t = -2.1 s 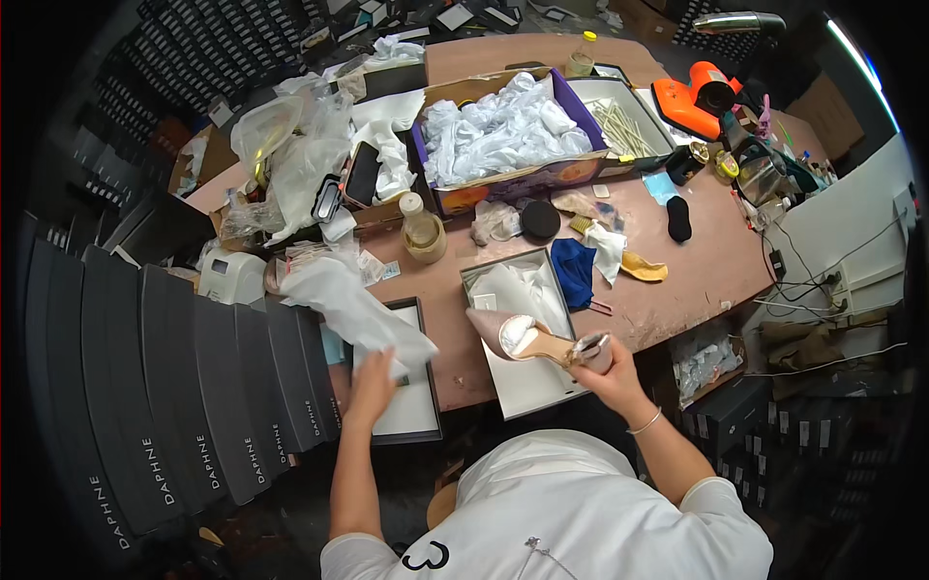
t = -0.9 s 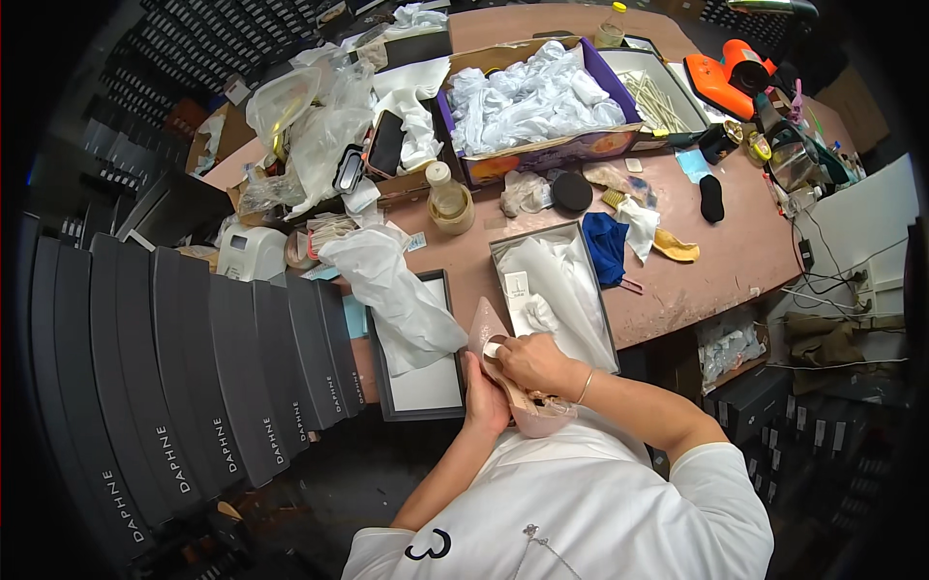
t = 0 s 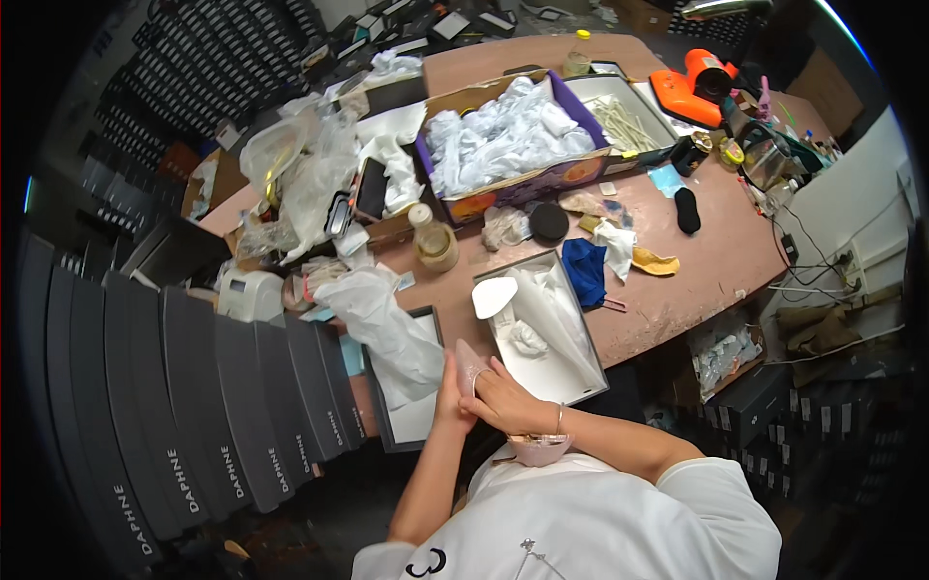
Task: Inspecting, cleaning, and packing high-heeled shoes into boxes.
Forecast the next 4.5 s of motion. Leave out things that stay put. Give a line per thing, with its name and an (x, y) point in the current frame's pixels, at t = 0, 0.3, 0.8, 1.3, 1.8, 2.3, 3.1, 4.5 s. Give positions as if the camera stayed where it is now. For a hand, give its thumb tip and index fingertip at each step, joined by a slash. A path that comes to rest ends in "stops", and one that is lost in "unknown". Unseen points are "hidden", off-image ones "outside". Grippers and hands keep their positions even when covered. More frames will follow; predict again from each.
pink glitter high-heeled shoe: (476, 380) (465, 377) (467, 378) (482, 410) (477, 386) (495, 410) (494, 407) (406, 364)
white shoe dust bag: (552, 322) (552, 322) (552, 322) (552, 322) (552, 322) (552, 322) (552, 322) (565, 240)
crumpled white tissue wad: (525, 341) (525, 341) (525, 341) (525, 341) (525, 341) (525, 341) (485, 373) (407, 355)
white toe-shaper insert: (493, 296) (493, 296) (493, 296) (493, 296) (492, 394) (479, 389) hidden hidden
left hand: (447, 354)/(478, 351) (454, 351)/(467, 346) (443, 355)/(461, 348) (436, 358)/(461, 347) (438, 389)/(485, 376) (487, 393)/(501, 385) (461, 380)/(505, 383) (559, 363)/(554, 356)
right hand: (464, 403)/(475, 391) (452, 394)/(465, 385) (452, 416)/(471, 393) (508, 385)/(497, 376) (526, 402)/(499, 394) (505, 393)/(495, 379) (487, 386)/(475, 353) (590, 258)/(574, 232)

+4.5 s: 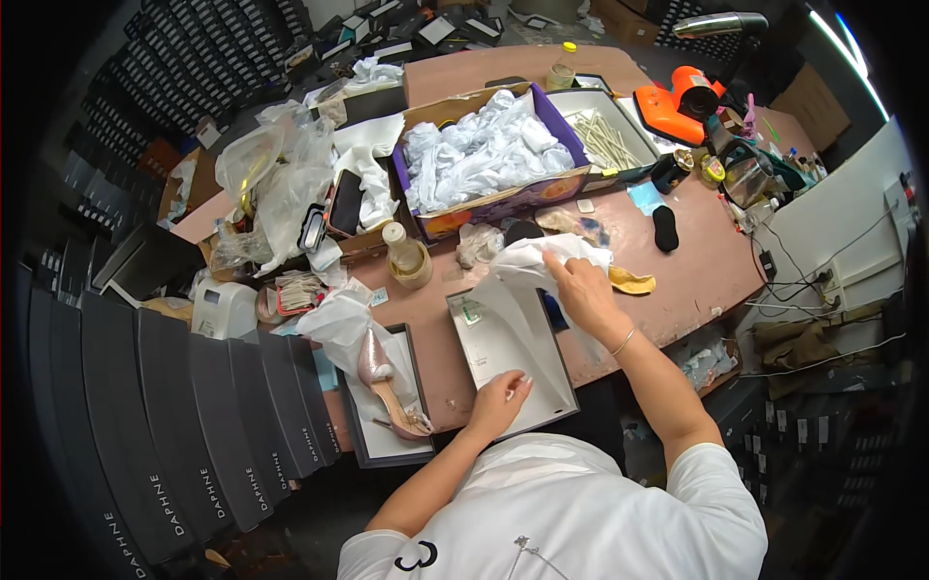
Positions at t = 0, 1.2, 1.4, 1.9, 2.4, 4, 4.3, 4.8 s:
pink glitter high-heeled shoe: hidden (535, 366) (568, 358) (519, 346) (473, 373) (472, 366) (471, 390) (501, 402)
white shoe dust bag: (540, 262) (465, 406) (433, 377) (523, 307) stops
crumpled white tissue wad: hidden hidden (522, 347) (509, 321) (464, 354) (509, 332) stops
left hand: (533, 384)/(528, 376) (412, 399)/(425, 389) (343, 386)/(356, 376) (484, 337)/(520, 330) (475, 380)/(479, 366) (457, 405)/(461, 381) (449, 364)/(470, 365) (482, 332)/(512, 338)
right hand: (566, 280)/(549, 254) (519, 407)/(498, 362) (610, 333)/(591, 334) (567, 381)/(558, 363) (496, 374)/(483, 354) (451, 385)/(468, 376) (448, 411)/(460, 399) (528, 326)/(506, 319)

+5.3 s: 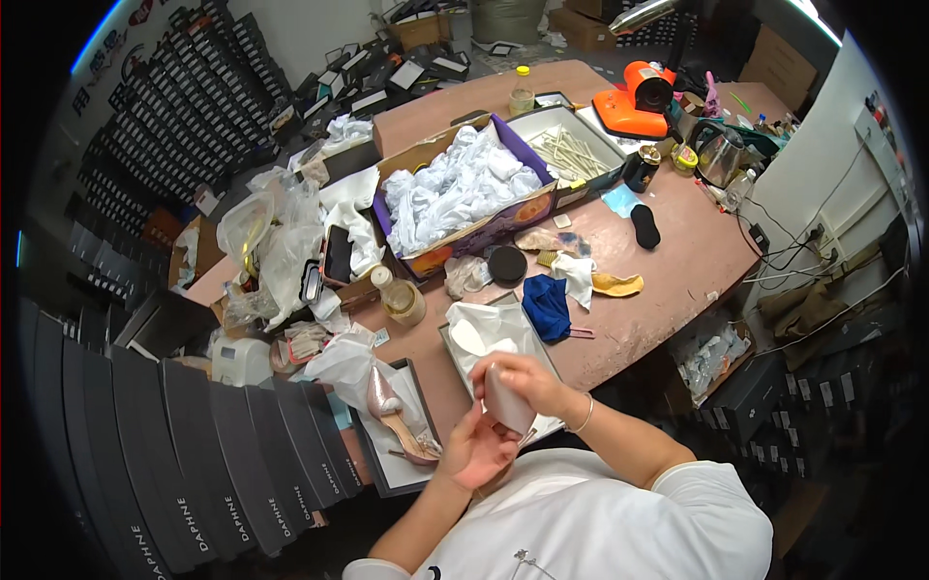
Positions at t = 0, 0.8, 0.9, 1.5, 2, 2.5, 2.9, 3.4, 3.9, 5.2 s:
pink glitter high-heeled shoe: (507, 402) (502, 469) (510, 465) (499, 425) (457, 414) (473, 419) (462, 412) (468, 416) (480, 426) (470, 418)
white toe-shaper insert: (467, 336) (467, 336) (467, 336) (467, 336) (464, 321) (460, 405) (456, 401) (461, 404) (475, 416) (469, 407)
left hand: (471, 406)/(501, 409) (434, 475)/(508, 492) (438, 487)/(497, 528) (443, 420)/(477, 417) (424, 416)/(467, 402) (446, 412)/(477, 398) (450, 415)/(475, 406) (462, 419)/(482, 410) (476, 429)/(498, 422) (465, 425)/(486, 416)
right hand: (500, 373)/(476, 376) (505, 489)/(487, 479) (511, 487)/(493, 480) (535, 361)/(518, 384) (480, 338)/(466, 330) (478, 422)/(470, 415) (512, 363)/(497, 341) (469, 388)/(454, 369) (478, 404)/(472, 393) (481, 388)/(476, 371)

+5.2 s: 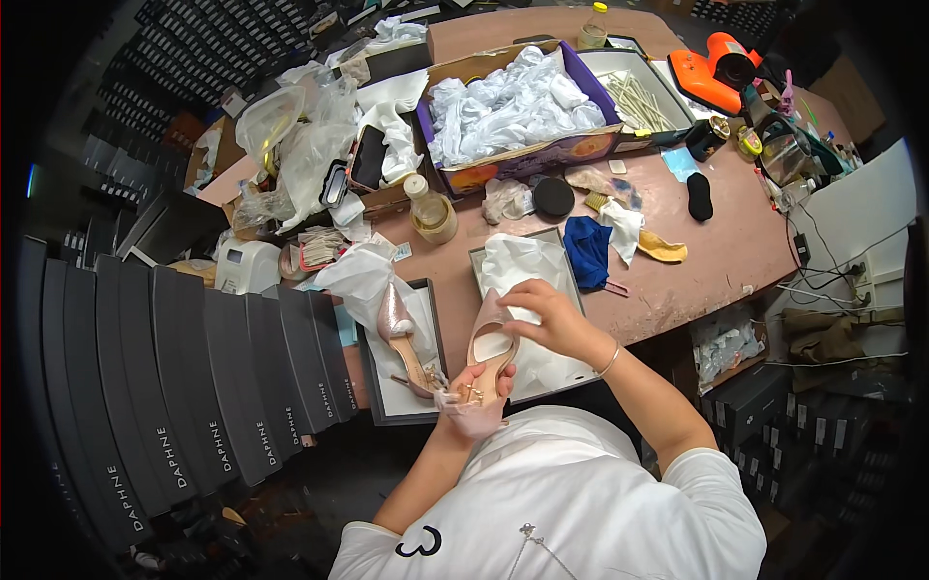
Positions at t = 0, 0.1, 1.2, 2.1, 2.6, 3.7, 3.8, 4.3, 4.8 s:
pink glitter high-heeled shoe: (489, 358) (490, 359) (474, 352) (503, 404) (503, 409) (494, 357) (500, 356) (488, 343) (485, 330)
crumpled white tissue wad: hidden hidden (539, 300) (539, 300) (539, 300) (485, 331) (485, 329) (485, 319) (488, 304)
left hand: (480, 364)/(505, 357) (482, 365)/(505, 358) (465, 359)/(490, 351) (511, 358)/(502, 356) (490, 375)/(480, 376) (469, 333)/(491, 325) (475, 333)/(489, 325) (474, 333)/(485, 318) (479, 316)/(483, 287)
right hand: (509, 327)/(507, 307) (501, 339)/(493, 320) (522, 313)/(519, 282) (513, 324)/(506, 323) (509, 332)/(501, 330) (499, 350)/(483, 327) (500, 346)/(483, 321) (487, 332)/(494, 253) (515, 394)/(503, 352)

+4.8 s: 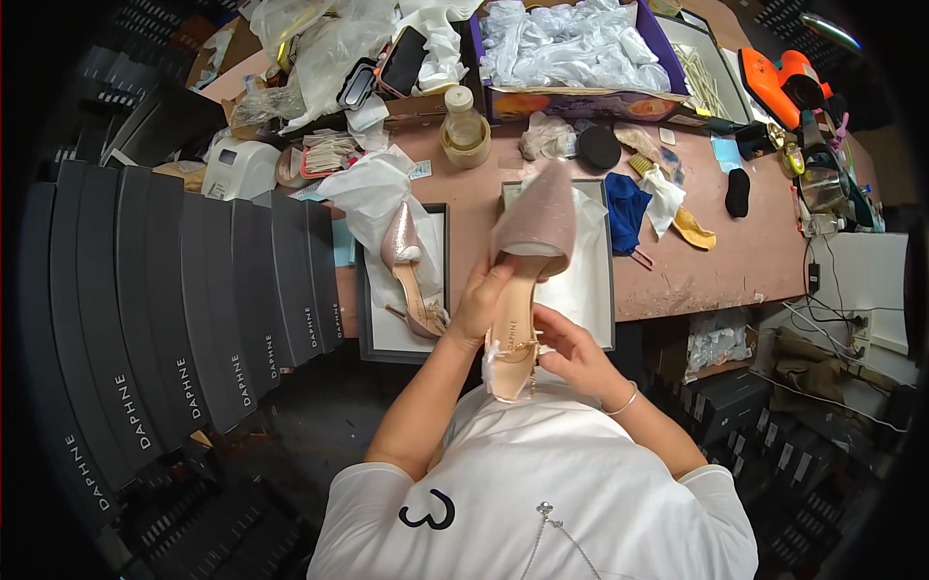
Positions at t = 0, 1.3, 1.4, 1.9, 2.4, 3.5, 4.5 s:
pink glitter high-heeled shoe: (406, 273) (487, 286) (501, 296) (517, 305) (520, 286) (578, 306) (461, 344)
pink glitter high-heeled shoe: (523, 278) (588, 246) stops
crumpled white tissue wad: (409, 254) (484, 254) (501, 265) (524, 286) (522, 281) hidden hidden
left hand: (514, 260)/(521, 227) (481, 309)/(497, 289) (493, 319)/(505, 294) (503, 322)/(517, 290) (505, 308)/(511, 271) (549, 319)/(584, 284) (479, 291)/(526, 299)
right hand: (538, 355)/(529, 304) (529, 288)/(538, 234) (516, 285)/(532, 215) (526, 297)/(552, 217) (548, 339)/(561, 290) (558, 354)/(572, 309) (554, 294)/(549, 255)

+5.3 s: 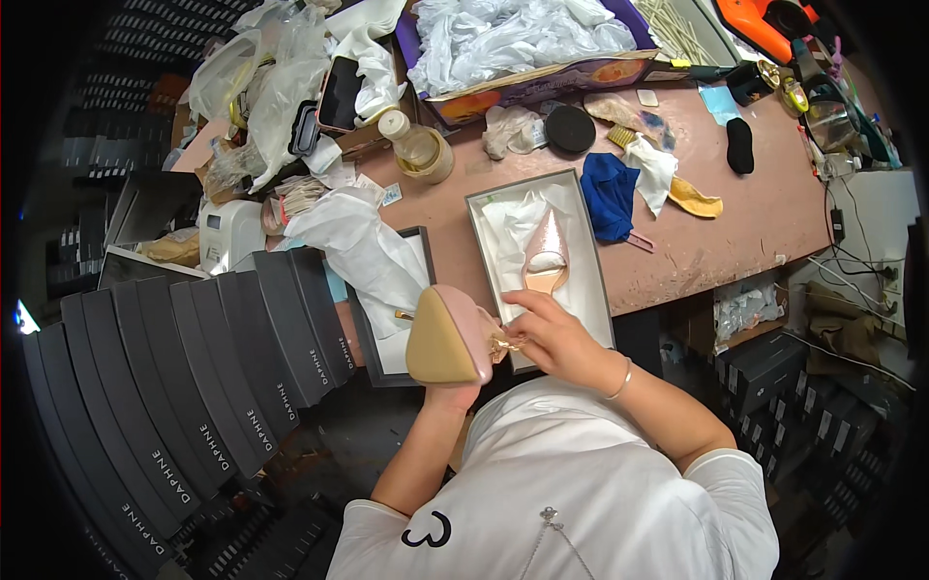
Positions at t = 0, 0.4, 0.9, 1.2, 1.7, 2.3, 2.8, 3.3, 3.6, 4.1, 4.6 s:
pink glitter high-heeled shoe: (462, 338) (445, 351) (398, 360) (414, 361) (398, 355) (399, 381) (406, 352) (497, 381) (595, 362) (573, 324) (574, 334)
pink glitter high-heeled shoe: (544, 271) (544, 271) (544, 271) (542, 283) (550, 298) (539, 289) (529, 271) stops
crumpled white tissue wad: hidden hidden (378, 369) (410, 367) (379, 368) (384, 362) (389, 356) (483, 396) hidden hidden hidden
crumpled white tissue wad: (544, 262) (544, 262) (544, 262) (544, 262) (537, 268) (528, 276) (519, 299) hidden hidden hidden hidden
white cleaning cloth: (652, 173) (652, 173) (652, 173) (652, 173) (652, 173) (652, 173) (652, 173) (643, 170) (660, 152) (631, 176) (646, 254)
left hand: (442, 319)/(473, 311) (424, 328)/(456, 315) (408, 344)/(451, 329) (414, 332)/(459, 323) (406, 326)/(451, 314) (412, 330)/(450, 327) (420, 310)/(455, 309) (497, 329)/(535, 311) (593, 285)/(618, 270) (584, 272)/(616, 272) (589, 258)/(602, 239)
right hand: (520, 346)/(514, 333) (532, 374)/(526, 356) (513, 363)/(503, 350) (549, 320)/(542, 324) (542, 338)/(543, 315) (557, 325)/(559, 314) (670, 226)/(668, 226) (645, 207)/(649, 202) (677, 161)/(677, 169) (631, 216)/(627, 202) (641, 214)/(635, 221)

